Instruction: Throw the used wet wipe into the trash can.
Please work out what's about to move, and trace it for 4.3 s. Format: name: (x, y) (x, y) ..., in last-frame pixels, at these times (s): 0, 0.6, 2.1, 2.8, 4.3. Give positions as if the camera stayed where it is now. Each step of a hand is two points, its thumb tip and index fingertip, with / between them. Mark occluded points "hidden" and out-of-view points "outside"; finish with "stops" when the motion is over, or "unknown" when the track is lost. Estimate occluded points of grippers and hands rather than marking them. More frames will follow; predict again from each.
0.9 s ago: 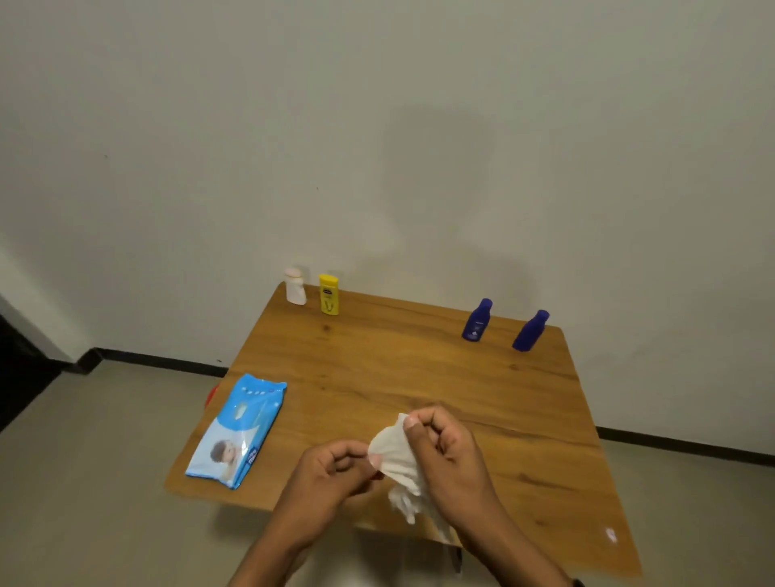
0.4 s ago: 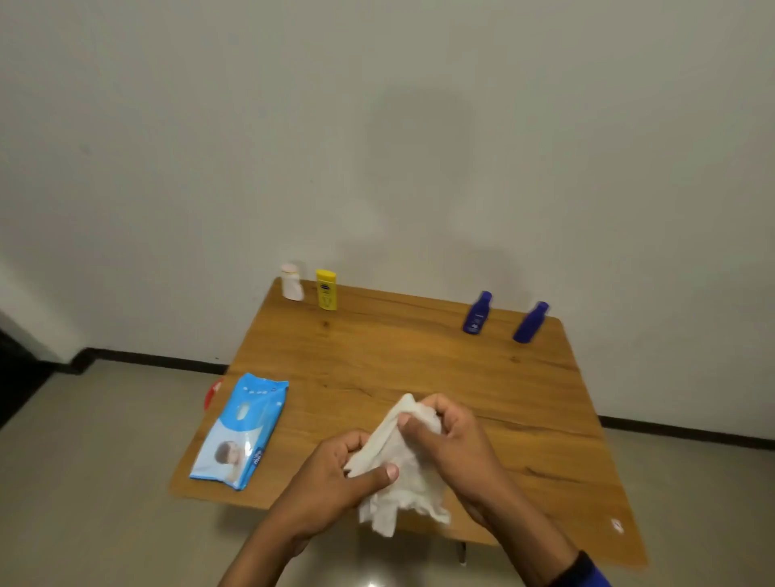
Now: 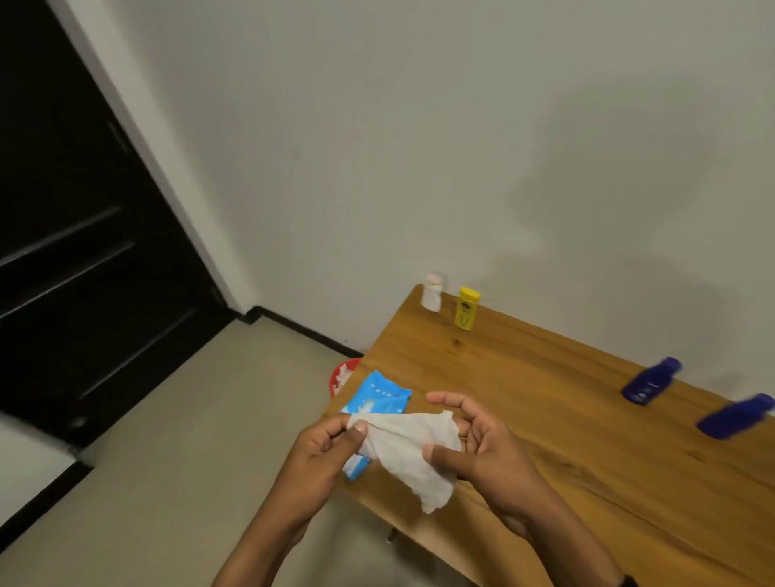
white wet wipe: (409, 450) (191, 397) (254, 260) (302, 290) (354, 369)
left hand: (365, 422)/(380, 431) (160, 378)/(182, 369) (237, 238)/(242, 239) (291, 272)/(298, 270) (328, 362)/(334, 354)
right hand: (427, 455)/(428, 402) (193, 381)/(222, 331) (273, 240)/(267, 250) (314, 283)/(315, 285) (355, 381)/(363, 380)

